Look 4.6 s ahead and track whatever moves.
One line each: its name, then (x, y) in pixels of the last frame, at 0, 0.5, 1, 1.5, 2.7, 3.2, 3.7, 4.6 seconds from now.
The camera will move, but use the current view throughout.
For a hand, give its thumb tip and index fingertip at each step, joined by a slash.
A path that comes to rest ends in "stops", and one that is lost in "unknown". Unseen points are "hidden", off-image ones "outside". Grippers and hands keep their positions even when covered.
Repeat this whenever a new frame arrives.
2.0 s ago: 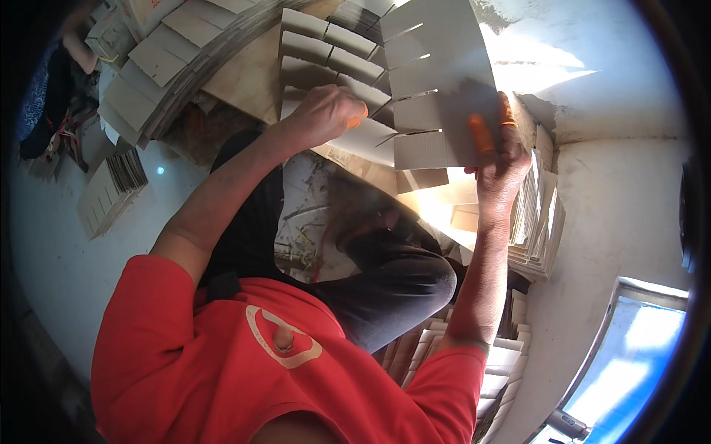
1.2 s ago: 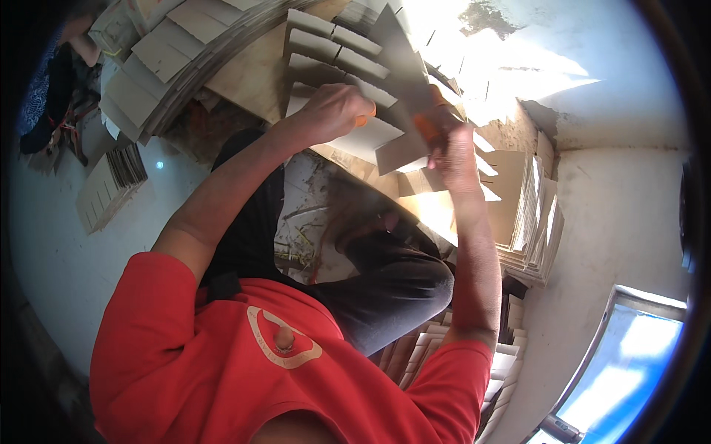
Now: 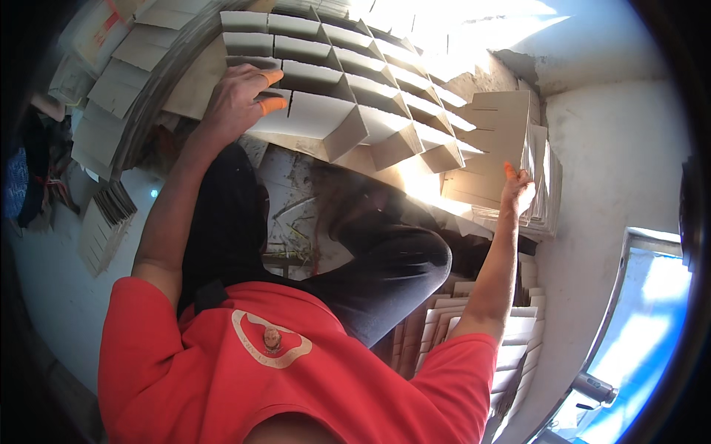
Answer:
cardboard divider grid: (344, 83) (331, 82) (292, 69) (283, 67) (334, 64) (350, 84) (368, 100) (161, 53)
short slotted cardboard sheet: (489, 144) (434, 30) (284, 24) (280, 28) (257, 48) (297, 102) hidden hidden
left hand: (273, 102)/(278, 74) (273, 101)/(277, 87) (277, 100)/(281, 91) (280, 100)/(283, 91) (283, 97)/(287, 88) (266, 91)/(271, 80) (283, 60)/(320, 16) (333, 126)/(364, 116)
right hand: (510, 164)/(514, 175) (506, 76)/(527, 57) (373, 29)/outside (397, 39)/(391, 43) (310, 41)/(305, 36) (286, 81)/(287, 80) (331, 84)/(345, 88) (399, 204)/(389, 190)

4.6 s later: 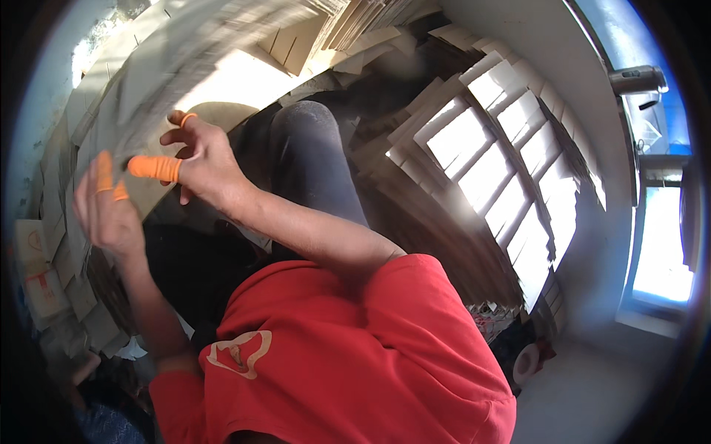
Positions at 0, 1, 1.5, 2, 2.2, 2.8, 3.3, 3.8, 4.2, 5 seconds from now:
short slotted cardboard sheet: (294, 39) (294, 39) (294, 39) (294, 39) (294, 39) outside outside outside outside outside
long slotted cardboard strip: hidden (123, 63) (123, 63) (123, 63) (123, 63) (123, 63) (121, 67) (117, 69) (119, 88) (137, 120)
left hand: (109, 175)/(103, 154) (303, 179)/(310, 150) (314, 190)/(313, 154) (299, 170)/(292, 130) (245, 159)/(230, 134) (157, 78)/(140, 65) (150, 44)/(149, 42) (154, 37)/(153, 32) (174, 52)/(169, 54) (174, 85)/(172, 73)
right hand: (143, 158)/(165, 148) (514, 231)/(505, 226) (501, 235)/(494, 230) (373, 84)/(378, 76) (316, 19)/outside outside outside (216, 11)/(220, 9) (208, 11)/(213, 13) (197, 25)/(201, 18)

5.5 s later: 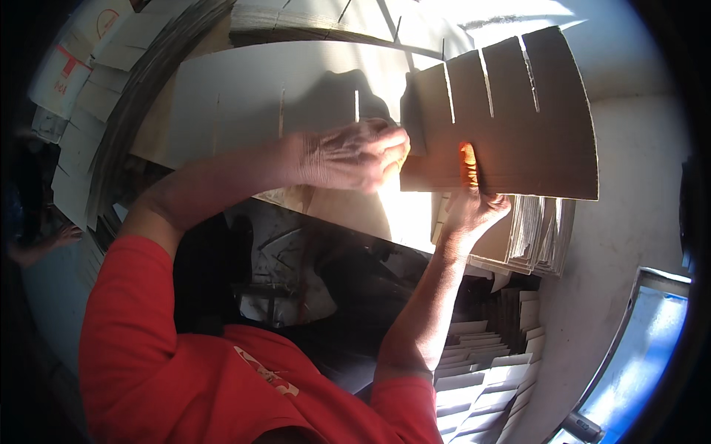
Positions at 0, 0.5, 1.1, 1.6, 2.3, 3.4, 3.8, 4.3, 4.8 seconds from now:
short slotted cardboard sheet: (500, 122) (496, 124) (496, 126) (453, 139) (481, 110) (479, 110) (473, 109) (480, 113) (485, 116)
long slotted cardboard strip: (300, 105) (326, 137) (330, 131) (321, 146) hidden hidden hidden hidden hidden
long slotted cardboard strip: (344, 17) (344, 17) (356, 23) (336, 56) (344, 146) (347, 156) (343, 175) hidden hidden
long slotted cardboard strip: hidden hidden hidden hidden (348, 13) (328, 49) (312, 72) (354, 131) (364, 126)
left hand: (380, 151)/(384, 150) (419, 77)/(425, 33) (406, 56)/(420, 44) (383, 88)/(409, 81) (420, 114)/(425, 59) (406, 118)/(398, 106) (395, 149)/(389, 141) (407, 62)/(411, 32) (410, 51)/(413, 47)
right hand: (466, 157)/(465, 155) (455, 148)/(456, 145) (455, 142)/(450, 148) (446, 132)/(444, 144) (465, 148)/(452, 159) (463, 146)/(453, 164) (461, 145)/(456, 161) (466, 144)/(458, 160) (469, 154)/(461, 169)

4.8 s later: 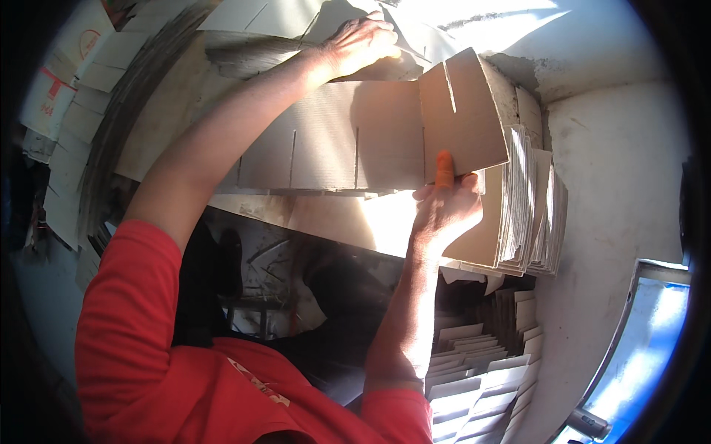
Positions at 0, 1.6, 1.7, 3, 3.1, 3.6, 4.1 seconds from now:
short slotted cardboard sheet: (461, 117) (412, 190) (412, 191) (385, 266) stops
long slotted cardboard strip: hidden (269, 232) (275, 227) (286, 237) (289, 235) (264, 237) (229, 237)
long slotted cardboard strip: hidden (284, 195) (296, 197) (274, 174) (274, 174) (274, 174) (252, 172)
long slotted cardboard strip: (328, 139) (228, 204) (245, 200) (179, 231) stops
long slotted cardboard strip: (317, 20) (258, 158) (268, 152) (168, 198) stops
short slotted cardboard sheet: (475, 239) (475, 239) (475, 239) (477, 204) (502, 202) (415, 223) (397, 207)
left hand: (385, 54)/(388, 50) (302, 180)/(299, 130) (299, 180)/(295, 131) (292, 185)/(300, 167) (291, 183)/(299, 169) (287, 188)/(293, 182) (296, 166)/(304, 143)
right hand: (448, 157)/(440, 174) (422, 117)/(419, 100) (411, 120)/(410, 102) (509, 215)/(503, 221) (516, 214)/(520, 221) (498, 228)/(527, 187) (480, 220)/(504, 181)

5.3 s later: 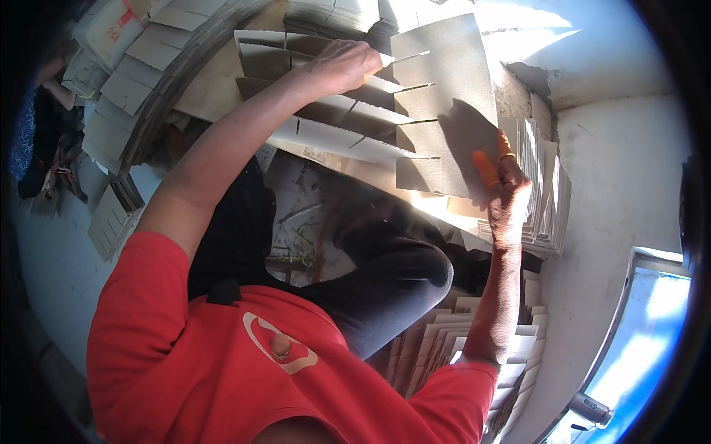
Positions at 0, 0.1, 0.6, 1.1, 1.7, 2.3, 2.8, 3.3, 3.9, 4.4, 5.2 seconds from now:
long slotted cardboard strip: (333, 139) (333, 139) (333, 139) (333, 139) (365, 138) (338, 139) (330, 138) (331, 135) (329, 131) (333, 134) (338, 135)
long slotted cardboard strip: (344, 83) (346, 84) (338, 64) stops
long slotted cardboard strip: (317, 44) (317, 44) (333, 45) (349, 48) (336, 37) stops
short slotted cardboard sheet: (444, 109) (444, 109) (427, 104) (406, 116) (399, 168) stops
short slotted cardboard sheet: hidden hidden (499, 137) (499, 137) (493, 165) (442, 81) (411, 64) (392, 60) (378, 67) (367, 75) (368, 82)
left hand: (364, 72)/(355, 71) (371, 69)/(362, 67) (361, 47)/(355, 43) (367, 45)/(368, 36) (305, 97)/(313, 72) (317, 124)/(325, 108) (316, 116)/(321, 113) (317, 113)/(324, 110) (316, 111)/(325, 108) (320, 112)/(328, 109) (323, 117)/(327, 113)
right hand: (480, 160)/(496, 133) (475, 160)/(490, 131) (455, 145)/(471, 109) (431, 146)/(428, 125) (509, 191)/(521, 195) (488, 128)/(521, 89) (456, 98)/(481, 57) (443, 67)/(442, 45) (420, 83)/(416, 49) (387, 94)/(384, 51) (394, 120)/(385, 97)

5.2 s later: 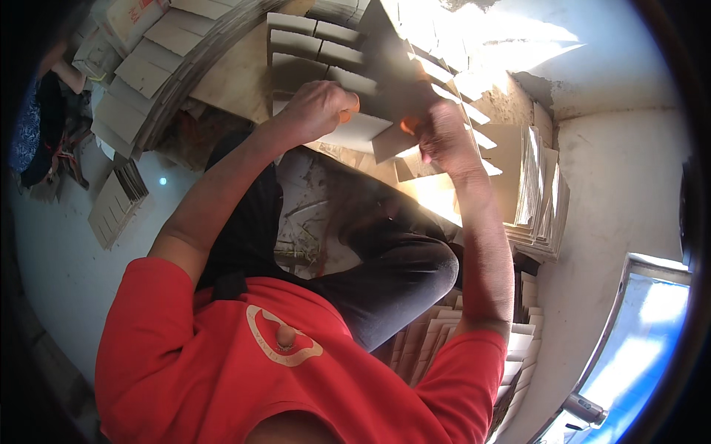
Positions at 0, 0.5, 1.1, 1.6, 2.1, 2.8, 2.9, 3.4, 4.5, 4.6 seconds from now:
long slotted cardboard strip: (361, 131) (351, 124) (351, 124) (351, 124) (351, 124) (351, 124) (351, 124) (351, 124) (339, 129) (331, 127)
long slotted cardboard strip: (342, 33) (342, 33) (342, 33) (342, 33) (340, 35) (341, 47) (338, 41) (370, 48) (332, 37) (332, 37)
short slotted cardboard sheet: (391, 83) (391, 84) (386, 84) (386, 87) (383, 83) (379, 89) (374, 99) (378, 126) stops
short slotted cardboard sheet: (500, 172) (500, 172) (500, 172) (500, 172) (500, 172) (500, 172) (500, 172) (495, 172) (444, 57) (399, 52)
left hand: (343, 113)/(347, 109) (331, 77)/(338, 73) (333, 50)/(335, 42) (323, 61)/(321, 57) (329, 37)/(332, 28) (312, 39)/(321, 31) (318, 38)/(329, 26) (349, 43)/(359, 23) (295, 115)/(305, 85) (298, 118)/(307, 95)
right hand: (413, 120)/(405, 98) (412, 128)/(408, 89) (408, 140)/(413, 83) (406, 141)/(414, 86) (400, 140)/(400, 98) (393, 143)/(397, 87) (388, 139)/(391, 89) (513, 174)/(532, 167) (498, 104)/(525, 63) (464, 88)/(487, 39)

